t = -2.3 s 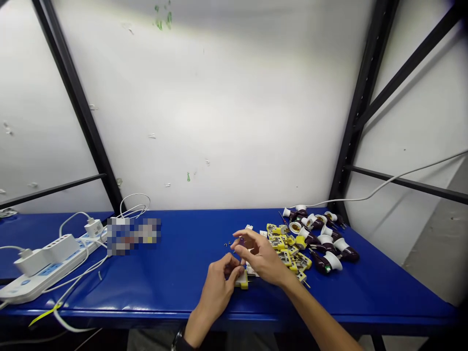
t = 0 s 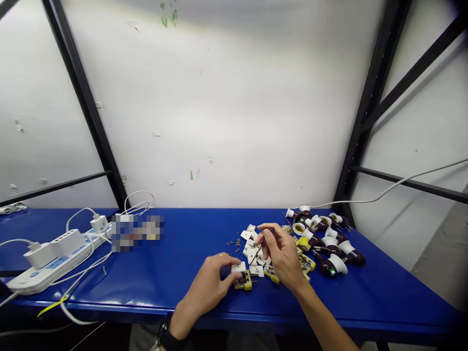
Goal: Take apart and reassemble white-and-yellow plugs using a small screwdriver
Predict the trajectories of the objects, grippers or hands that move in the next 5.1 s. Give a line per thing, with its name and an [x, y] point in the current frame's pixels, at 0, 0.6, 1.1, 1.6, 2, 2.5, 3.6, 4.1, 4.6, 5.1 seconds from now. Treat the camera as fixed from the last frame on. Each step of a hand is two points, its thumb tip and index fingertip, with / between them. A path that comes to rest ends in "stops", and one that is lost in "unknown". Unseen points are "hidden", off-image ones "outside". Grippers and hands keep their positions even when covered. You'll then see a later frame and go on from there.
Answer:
small screwdriver: [260, 248] [266, 247] [253, 280] [290, 226] [286, 227] [259, 243] [240, 247] stops
yellow plug body: [244, 281] [242, 280] [241, 279] [278, 228] [274, 231] hidden hidden hidden hidden hidden
white plug cover: [238, 267] [240, 242] hidden hidden hidden hidden hidden hidden hidden hidden
yellow plug body: [151, 230] [151, 230] [151, 230] [152, 234] [151, 243] [212, 281] [227, 279] [226, 277] [229, 276] [231, 274]
white plug cover: hidden hidden hidden [152, 232] [153, 240] [220, 276] [237, 273] stops
left hand: [239, 270]/[241, 264] [241, 233]/[242, 242] [203, 232]/[204, 226] [140, 243]/[157, 230] [152, 244]/[158, 238] [221, 284]/[225, 269] [236, 271]/[241, 260] [235, 264]/[244, 270] [236, 264]/[242, 269] [237, 262]/[244, 266]
right hand: [263, 229]/[256, 230] [259, 245]/[253, 251] [246, 285]/[247, 270] [279, 228]/[286, 221] [279, 226]/[281, 226] [259, 230]/[254, 233] [234, 241]/[232, 251] [235, 239]/[237, 240] [234, 238]/[232, 236] [232, 236]/[230, 237]

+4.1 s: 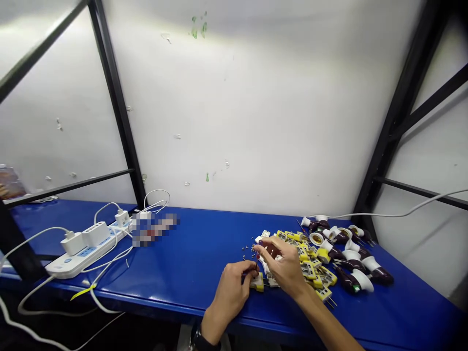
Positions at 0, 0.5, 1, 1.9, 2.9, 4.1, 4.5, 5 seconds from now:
small screwdriver: [258, 255] [258, 252] [259, 255] [260, 252] [279, 255] [290, 260] [307, 239] [270, 315]
yellow plug body: [257, 283] [259, 282] [261, 281] [265, 286] [263, 286] [290, 259] [300, 239] hidden
white plug cover: [254, 279] [256, 279] [256, 277] [258, 282] [254, 271] [260, 266] stops
left hand: [253, 270]/[262, 277] [255, 270]/[261, 276] [255, 268]/[262, 273] [259, 270]/[261, 266] [254, 274]/[255, 267] [251, 241]/[251, 238] [241, 241]/[242, 238] [241, 271]/[252, 278]
right hand: [256, 245]/[257, 246] [256, 243]/[252, 242] [253, 242]/[250, 242] [253, 247]/[245, 243] [282, 239]/[276, 236] [275, 260]/[279, 251] [297, 235]/[301, 240] [259, 304]/[261, 317]

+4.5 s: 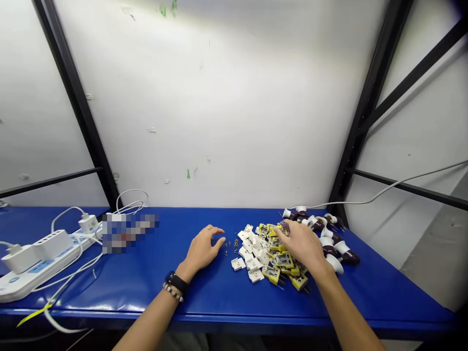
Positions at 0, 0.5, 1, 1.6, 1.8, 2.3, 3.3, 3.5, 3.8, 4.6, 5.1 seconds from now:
small screwdriver: [285, 230] [250, 309] [260, 296] [272, 280] [248, 289] [245, 295] [244, 299] [250, 299] [260, 298] [255, 266] [254, 264]
white plug cover: [238, 263] [238, 263] [238, 264] [226, 276] [224, 275] [226, 285] stops
yellow plug body: hidden [283, 261] [287, 261] [254, 275] [234, 287] [230, 288] stops
left hand: [223, 238]/[224, 235] [222, 269]/[233, 274] [229, 281]/[238, 269] [219, 268]/[223, 272] [220, 276]/[227, 266] [223, 290]/[229, 281] [225, 274]/[230, 275] [224, 257]/[227, 255] [224, 255]/[225, 257] [232, 268]/[239, 267] [231, 270]/[237, 264]
right hand: [276, 228]/[281, 232] [240, 300]/[241, 312] [280, 257]/[280, 248] [257, 280]/[257, 268] [236, 297]/[237, 283] [234, 298]/[229, 280] [237, 295]/[229, 283] [239, 291]/[234, 283] [253, 286]/[243, 294] [274, 242]/[260, 267] [268, 238]/[257, 266]

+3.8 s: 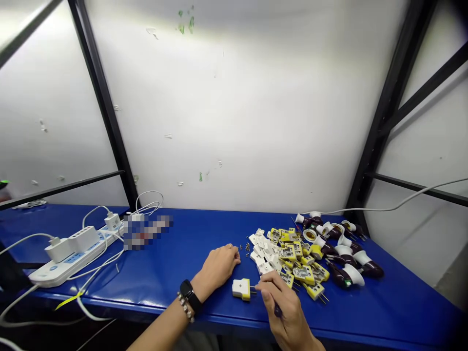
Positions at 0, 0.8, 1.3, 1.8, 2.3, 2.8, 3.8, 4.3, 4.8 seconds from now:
small screwdriver: [274, 302] [270, 270] [268, 268] [267, 266] [265, 261] [249, 258] [244, 262] [243, 264] [241, 265]
left hand: [236, 258]/[237, 260] [245, 270]/[253, 270] [244, 272]/[250, 267] [242, 271]/[247, 268] [242, 275]/[249, 272] [239, 281]/[247, 278] [239, 277]/[246, 280] [240, 277]/[247, 283] [235, 276]/[240, 284]
right hand: [267, 290]/[257, 297] [289, 246]/[274, 271] [283, 242]/[271, 270] [278, 241]/[269, 269] [262, 237]/[259, 268] [238, 239]/[245, 272] [240, 244]/[232, 248] [237, 257]/[230, 250] [233, 260]/[229, 257]

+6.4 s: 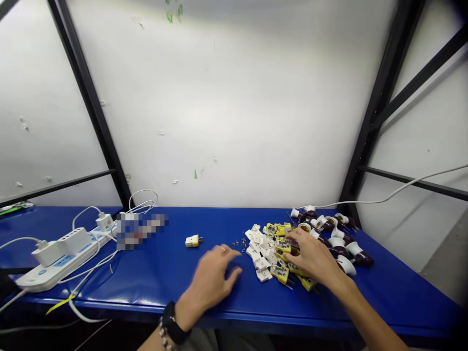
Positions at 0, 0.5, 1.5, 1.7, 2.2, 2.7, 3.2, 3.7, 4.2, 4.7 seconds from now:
small screwdriver: [294, 249] [265, 290] [250, 281] [250, 281] [250, 282] [250, 284] [249, 283] [274, 270] [266, 254] [265, 253]
yellow plug body: [284, 249] [250, 287] [240, 283] stops
left hand: [234, 268]/[239, 254] [231, 272]/[235, 269] [230, 286]/[245, 274] [230, 282]/[242, 274] [231, 284]/[241, 278] [233, 286]/[239, 280] [235, 286]/[238, 282] [233, 250]/[237, 254] [240, 256]/[241, 257] [238, 258]/[239, 257]
right hand: [288, 251]/[285, 240] [257, 296]/[254, 282] [245, 291]/[238, 264] [245, 292]/[239, 263] [244, 292]/[239, 265] [244, 294]/[238, 267] [244, 293]/[238, 267] [267, 265]/[259, 255] [282, 246]/[272, 248] [277, 243]/[268, 247]

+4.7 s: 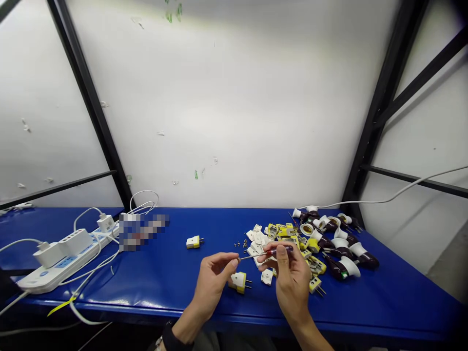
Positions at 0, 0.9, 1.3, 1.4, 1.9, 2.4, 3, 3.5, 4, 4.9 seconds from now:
small screwdriver: [266, 253] [241, 256] [239, 254] [237, 254] [237, 257] [239, 254] [234, 258] [236, 257] [303, 242] [302, 286]
yellow plug body: [239, 283] [239, 284] [239, 285] [239, 283] [238, 282] [239, 283] [238, 282] [239, 282] [194, 261] [186, 255]
white plug cover: [236, 279] [237, 280] [236, 281] [236, 280] [236, 278] [236, 280] [235, 279] [236, 279] [191, 259] [183, 254]
white plug cover: [267, 277] [267, 277] [267, 277] [267, 277] [267, 277] [267, 277] [267, 277] [267, 277] [267, 277] [241, 281]
yellow plug body: [283, 272] [283, 272] [283, 272] [283, 272] [283, 272] [283, 272] [283, 272] [283, 272] [283, 272] [274, 278]
left hand: [239, 258]/[240, 258] [233, 274]/[241, 274] [235, 268]/[240, 277] [236, 269]/[240, 277] [234, 271]/[238, 277] [233, 271]/[238, 276] [231, 271]/[239, 277] [233, 273]/[241, 274] [192, 262]/[197, 255] [235, 275]/[240, 276]
right hand: [279, 243]/[269, 248] [234, 249]/[235, 257] [231, 251]/[227, 247] [232, 252]/[229, 252] [230, 254]/[230, 253] [230, 255]/[227, 245] [231, 254]/[228, 254] [232, 251]/[230, 251] [287, 241]/[287, 237] [279, 283]/[275, 287]

